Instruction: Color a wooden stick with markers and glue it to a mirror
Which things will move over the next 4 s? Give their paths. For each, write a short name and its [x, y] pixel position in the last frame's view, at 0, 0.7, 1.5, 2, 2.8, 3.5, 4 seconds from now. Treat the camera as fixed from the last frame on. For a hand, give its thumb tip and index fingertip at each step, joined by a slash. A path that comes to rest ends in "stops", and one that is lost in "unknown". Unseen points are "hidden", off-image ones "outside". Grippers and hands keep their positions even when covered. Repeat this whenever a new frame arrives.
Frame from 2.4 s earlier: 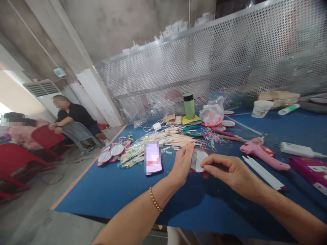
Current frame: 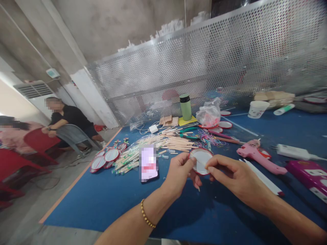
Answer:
round mirror with red rim: [201, 161] [196, 160] [194, 156] [202, 165] [207, 178] stops
thin wooden stick: [201, 163] [191, 167] [192, 167] [194, 166] [204, 181] stops
left hand: [201, 156]/[197, 163] [192, 156]/[190, 162] [187, 151]/[190, 152] [192, 157]/[196, 158] [203, 160]/[202, 164] stops
right hand: [206, 167]/[207, 175] [199, 187]/[188, 177] [200, 177]/[195, 169] [206, 182]/[196, 164] [205, 167]/[203, 171] stops

